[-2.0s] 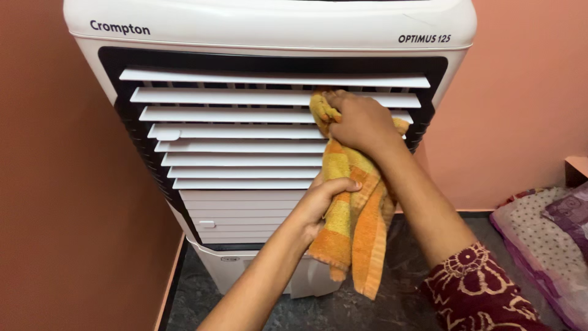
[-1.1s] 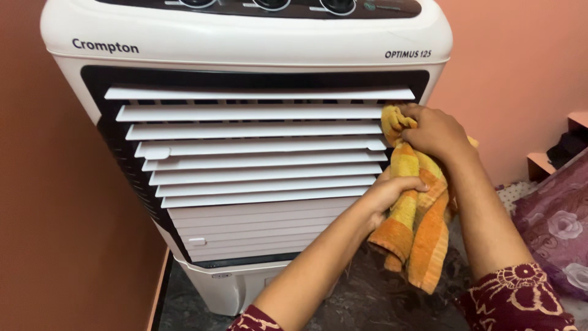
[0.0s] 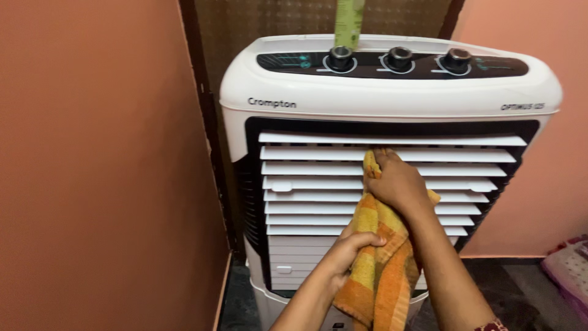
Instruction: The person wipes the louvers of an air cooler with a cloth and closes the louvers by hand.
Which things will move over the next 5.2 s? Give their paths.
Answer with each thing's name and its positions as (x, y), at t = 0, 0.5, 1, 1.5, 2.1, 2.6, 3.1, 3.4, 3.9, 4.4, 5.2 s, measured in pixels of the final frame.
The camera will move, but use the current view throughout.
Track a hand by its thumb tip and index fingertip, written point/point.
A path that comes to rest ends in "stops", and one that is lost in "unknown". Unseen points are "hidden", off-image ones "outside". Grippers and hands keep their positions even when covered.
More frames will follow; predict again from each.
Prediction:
yellow and orange checked cloth: (382, 241) (316, 238) (280, 237) (314, 238) (384, 240) (444, 241) (507, 243) (532, 246) (490, 244) (429, 241) (339, 237)
left hand: (381, 240)/(381, 219) (309, 240)/(313, 221) (274, 239)/(280, 225) (310, 238)/(313, 219) (382, 239)/(379, 221) (446, 244)/(436, 218) (515, 246)/(502, 220) (536, 255)/(525, 229) (502, 246)/(482, 222) (431, 243)/(421, 216) (333, 243)/(339, 222)
right hand: (367, 176)/(377, 150) (302, 174)/(312, 148) (268, 184)/(270, 147) (289, 176)/(289, 151) (352, 178)/(353, 152) (426, 183)/(413, 155) (487, 185)/(485, 165) (545, 188)/(545, 154) (492, 186)/(493, 158) (424, 181)/(428, 154) (337, 184)/(340, 152)

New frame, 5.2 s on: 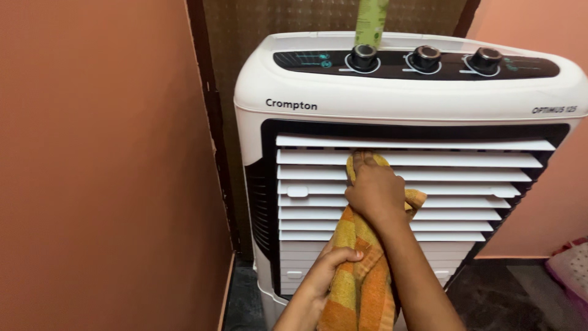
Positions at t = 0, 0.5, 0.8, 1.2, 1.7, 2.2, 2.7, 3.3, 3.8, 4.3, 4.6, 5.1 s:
yellow and orange checked cloth: (360, 246) (305, 249) (295, 253) (313, 264) (356, 266) (433, 273) (492, 270) (540, 269) (541, 268) (482, 260) (445, 261) (394, 260)
left hand: (357, 254)/(359, 229) (299, 253)/(304, 234) (294, 261)/(290, 238) (312, 273)/(308, 248) (357, 268)/(351, 238) (434, 274)/(425, 244) (497, 274)/(479, 244) (546, 267)/(532, 241) (550, 271)/(533, 248) (488, 260)/(468, 234) (451, 260)/(441, 234) (393, 262)/(389, 236)
right hand: (358, 189)/(359, 154) (295, 189)/(295, 153) (277, 189)/(269, 155) (297, 213)/(278, 179) (342, 207)/(326, 175) (415, 207)/(398, 178) (473, 210)/(454, 176) (522, 203)/(504, 171) (530, 209)/(527, 175) (472, 191)/(478, 176) (447, 196)/(451, 182) (397, 195)/(403, 180)

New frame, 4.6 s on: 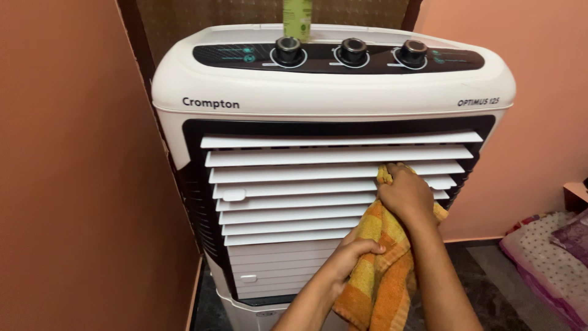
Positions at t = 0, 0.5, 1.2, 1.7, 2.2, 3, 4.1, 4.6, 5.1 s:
yellow and orange checked cloth: (380, 248) (331, 251) (269, 253) (244, 252) (229, 257) (246, 260) (232, 259) (240, 256) (252, 261)
left hand: (380, 248)/(378, 222) (325, 254)/(329, 228) (256, 259)/(266, 230) (231, 259)/(240, 236) (232, 272)/(240, 243) (245, 275)/(255, 248) (230, 277)/(247, 246) (235, 270)/(249, 246) (248, 278)/(266, 244)
right hand: (382, 185)/(387, 171) (334, 187)/(342, 171) (272, 191)/(279, 166) (238, 192)/(239, 165) (224, 211)/(210, 179) (236, 223)/(223, 192) (216, 217)/(218, 190) (216, 209)/(227, 191) (248, 218)/(242, 186)

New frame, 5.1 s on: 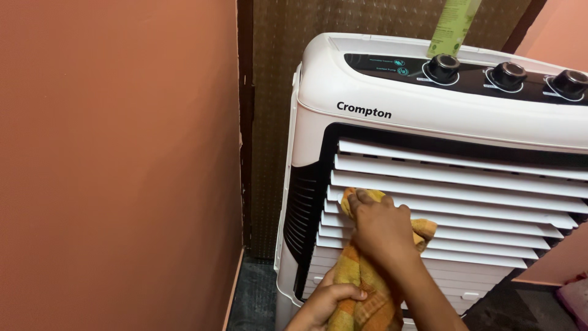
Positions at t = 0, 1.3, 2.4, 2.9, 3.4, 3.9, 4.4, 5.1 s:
yellow and orange checked cloth: (362, 274) (426, 288) (546, 297) (564, 299) (580, 307) outside (569, 302) (530, 304)
left hand: (362, 291)/(368, 258) (426, 297)/(424, 264) (544, 307)/(528, 275) (565, 308)/(542, 273) (586, 309)/(573, 284) outside (580, 313)/(568, 283) (540, 311)/(529, 289)
right hand: (361, 229)/(354, 196) (421, 232)/(417, 203) (539, 247)/(519, 217) (546, 241)/(526, 215) (564, 247)/(552, 216) outside (563, 242)/(563, 224) (532, 244)/(537, 227)

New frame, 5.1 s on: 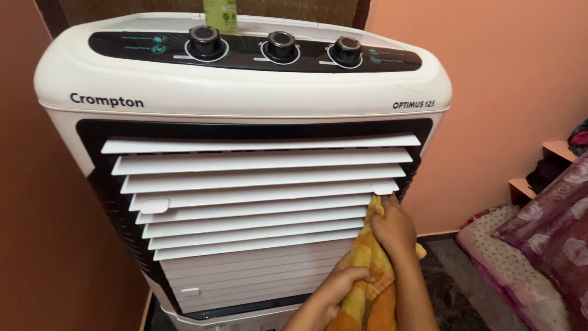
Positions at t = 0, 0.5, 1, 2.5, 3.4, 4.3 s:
yellow and orange checked cloth: (372, 268) (339, 268) (300, 275) (169, 301) (227, 303) (342, 290)
left hand: (370, 275)/(373, 254) (334, 278)/(341, 255) (290, 286)/(298, 260) (158, 311)/(176, 282) (221, 313)/(237, 284) (341, 298)/(340, 265)
right hand: (376, 210)/(384, 193) (346, 217)/(353, 200) (305, 221)/(316, 203) (169, 234)/(176, 206) (219, 250)/(204, 215) (336, 238)/(316, 207)

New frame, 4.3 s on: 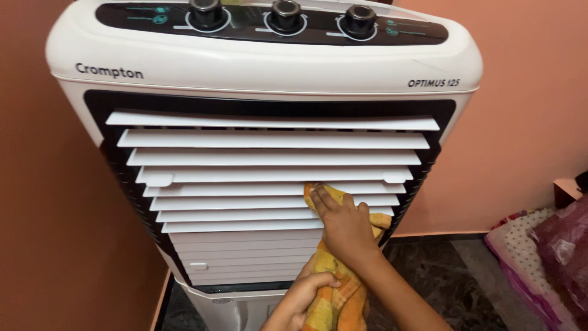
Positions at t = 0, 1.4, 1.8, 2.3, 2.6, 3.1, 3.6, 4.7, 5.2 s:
yellow and orange checked cloth: (336, 274) (347, 269) (312, 271) (255, 276) (223, 280) (182, 284) (177, 283) (291, 291) (349, 286)
left hand: (334, 281)/(338, 250) (342, 278)/(347, 254) (304, 280)/(311, 257) (243, 286)/(256, 261) (207, 287)/(227, 261) (165, 289)/(186, 262) (164, 287)/(181, 263) (287, 296)/(293, 265) (349, 292)/(354, 266)
right hand: (333, 222)/(315, 190) (353, 218)/(366, 199) (319, 218)/(331, 198) (266, 223)/(280, 198) (237, 224)/(251, 198) (190, 225)/(200, 196) (172, 230)/(170, 194) (287, 244)/(268, 208) (349, 236)/(338, 203)

